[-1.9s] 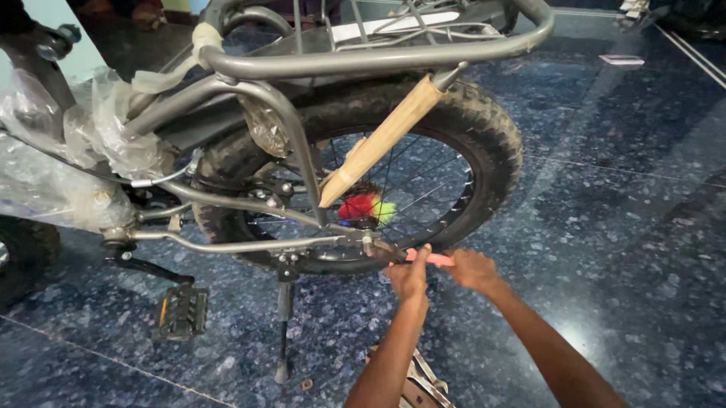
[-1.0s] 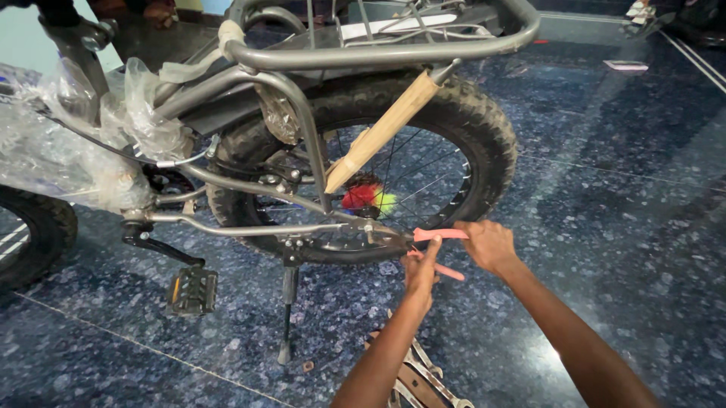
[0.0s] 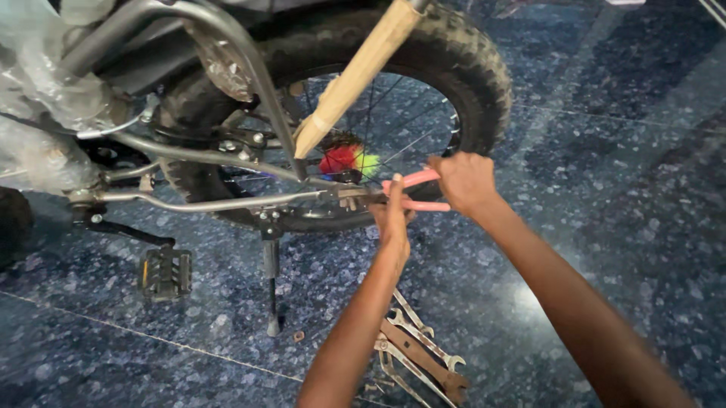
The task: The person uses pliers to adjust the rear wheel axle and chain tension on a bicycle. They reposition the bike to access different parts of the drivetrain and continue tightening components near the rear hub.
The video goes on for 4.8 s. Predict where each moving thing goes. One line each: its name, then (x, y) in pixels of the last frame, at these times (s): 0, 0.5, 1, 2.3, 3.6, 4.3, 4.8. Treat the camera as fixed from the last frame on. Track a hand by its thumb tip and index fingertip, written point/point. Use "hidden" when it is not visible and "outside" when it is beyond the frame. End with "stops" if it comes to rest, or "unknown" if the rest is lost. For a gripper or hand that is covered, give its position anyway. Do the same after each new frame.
pink-handled pliers: (391, 194) (389, 197) (390, 202) (392, 197) (395, 228) (384, 229) (380, 233)
left hand: (399, 176)/(397, 189) (396, 175)/(391, 186) (402, 184)/(388, 201) (402, 176)/(389, 194) (410, 220)/(398, 220) (402, 227)/(405, 229) (399, 228)/(397, 230)
right hand: (441, 175)/(432, 167) (429, 170)/(430, 167) (439, 187)/(435, 184) (435, 189)/(443, 178) (431, 268)/(438, 261) (403, 283)/(397, 263) (396, 287)/(403, 278)

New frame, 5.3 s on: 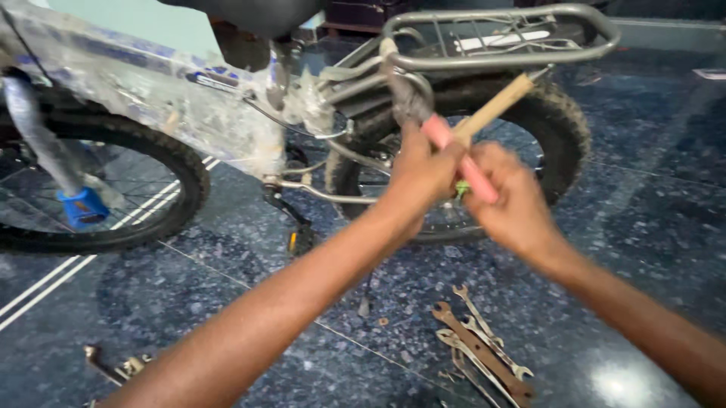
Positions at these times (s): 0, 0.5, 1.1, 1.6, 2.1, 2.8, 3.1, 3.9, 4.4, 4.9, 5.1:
pink-handled pliers: (440, 134) outside (434, 56) (426, 34) (423, 32) (424, 29) outside (337, 41) (351, 41) (363, 54) (360, 59)
silver fat-tire bicycle: (284, 142) (284, 142) (272, 130) (258, 115) (264, 123) (242, 118) (230, 109) (215, 137) (235, 137) (252, 140) (245, 144)
left hand: (462, 144)/(444, 140) outside (369, 2)/outside outside outside outside outside outside outside outside outside
right hand: (474, 194)/(465, 177) (452, 9)/outside (454, 87)/(448, 73) (446, 60)/(446, 41) (446, 62)/(440, 40) (414, 53)/(414, 60) outside (312, 89)/(348, 40) (325, 89)/(344, 33) (339, 97)/(369, 71) (335, 102)/(367, 73)

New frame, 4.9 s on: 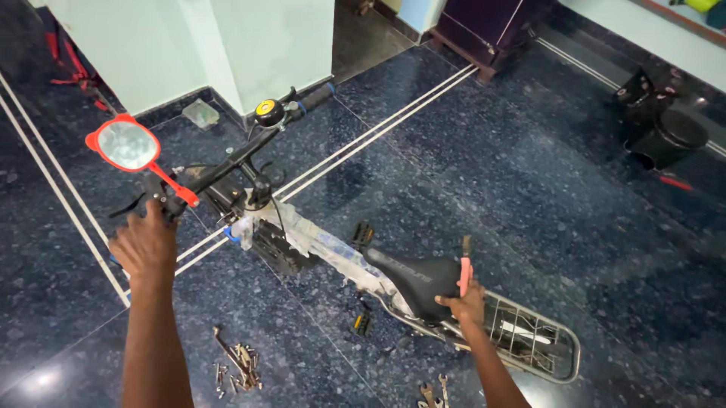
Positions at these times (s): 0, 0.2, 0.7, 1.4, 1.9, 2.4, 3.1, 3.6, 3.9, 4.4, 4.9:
pink-handled pliers: (465, 270) (461, 273) (466, 273) (468, 269) (470, 267) (470, 266) (561, 325) (565, 342) (563, 340) (561, 341) (564, 353)
silver fat-tire bicycle: (369, 275) (363, 274) (363, 273) (362, 268) (368, 273) (376, 278) (389, 285) (388, 282) (389, 278) (385, 275) (382, 272)
left hand: (177, 222)/(154, 209) (170, 216)/(145, 200) (184, 192)/(154, 171) (182, 183)/(153, 171) (185, 202)/(149, 207) (227, 236)/(219, 236) (286, 244)/(277, 245) (300, 240)/(289, 241) (306, 231)/(292, 227) (314, 225)/(305, 223) (314, 226)/(301, 222)
right hand: (438, 301)/(464, 280) (434, 302)/(462, 281) (436, 300)/(461, 286) (435, 295)/(460, 281) (436, 293)/(461, 276) (438, 288)/(463, 275) (551, 345)/(563, 334) (557, 374)/(571, 360) (559, 375)/(567, 366) (557, 379)/(570, 363) (557, 384)/(566, 383)

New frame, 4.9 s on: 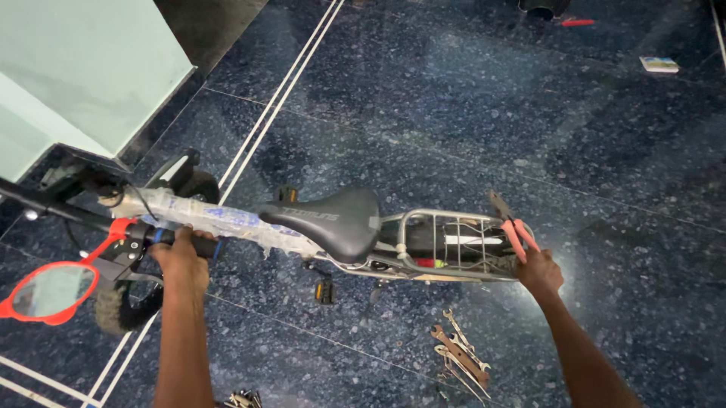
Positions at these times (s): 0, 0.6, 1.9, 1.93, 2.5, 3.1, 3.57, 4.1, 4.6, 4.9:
pink-handled pliers: (513, 228) (515, 239) (543, 234) (541, 232) (536, 266) (492, 398) outside outside outside outside
silver fat-tire bicycle: (295, 238) (288, 227) (305, 220) (305, 222) (315, 222) (283, 253) (249, 307) (233, 320) (217, 340) (220, 337)
left hand: (188, 226)/(172, 229) (169, 215)/(165, 217) (466, 279)/(488, 268) (465, 278)/(487, 268) (462, 301)/(486, 296) (396, 396)/outside outside outside outside outside
right hand: (517, 260)/(525, 254) (516, 270)/(527, 262) (516, 262)/(519, 258) (516, 261)/(518, 258) (512, 288)/(511, 285) (461, 396)/(461, 393) outside outside outside outside

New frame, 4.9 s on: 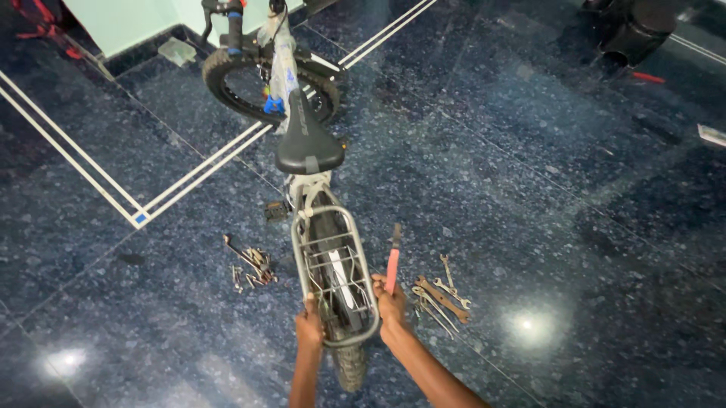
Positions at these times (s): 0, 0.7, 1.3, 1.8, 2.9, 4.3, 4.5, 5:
pink-handled pliers: (394, 263) (365, 260) (353, 280) (290, 286) (112, 267) (210, 125) (188, 70) (139, 60)
silver fat-tire bicycle: (304, 161) (293, 166) (278, 173) (231, 167) (141, 135) (104, 140) (118, 134) (131, 135)
left hand: (310, 296)/(322, 314) (298, 326)/(318, 331) (273, 341)/(285, 337) (188, 335)/(204, 345) outside (48, 306)/(29, 275) (50, 311)/(31, 278) (45, 328)/(33, 291)
right hand: (376, 286)/(374, 277) (359, 283)/(366, 277) (336, 304)/(343, 296) (264, 308)/(269, 306) (72, 292)/(96, 287) (195, 151)/(195, 150) (186, 103)/(185, 98) (155, 89)/(149, 85)

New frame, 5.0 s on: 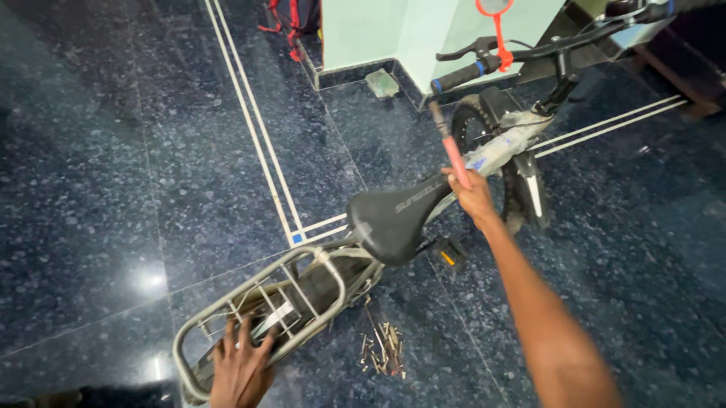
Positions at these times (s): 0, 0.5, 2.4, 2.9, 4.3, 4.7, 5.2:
pink-handled pliers: (450, 147) (434, 157) (452, 186) (451, 187) (405, 175) (386, 169) (385, 169)
silver fat-tire bicycle: (414, 215) (405, 217) (431, 214) (430, 212) (396, 206) (379, 200) (366, 209)
left hand: (270, 361)/(277, 322) (269, 362)/(274, 322) (462, 206)/(449, 175) (458, 208)/(444, 174) (400, 205)/(402, 167) (382, 196)/(382, 160) (383, 190)/(379, 160)
right hand: (448, 177)/(443, 170) (440, 184)/(435, 171) (486, 27)/(503, 15) (499, 17)/outside (475, 59)/(477, 29) (482, 46)/(499, 24) (523, 70)/(554, 49)

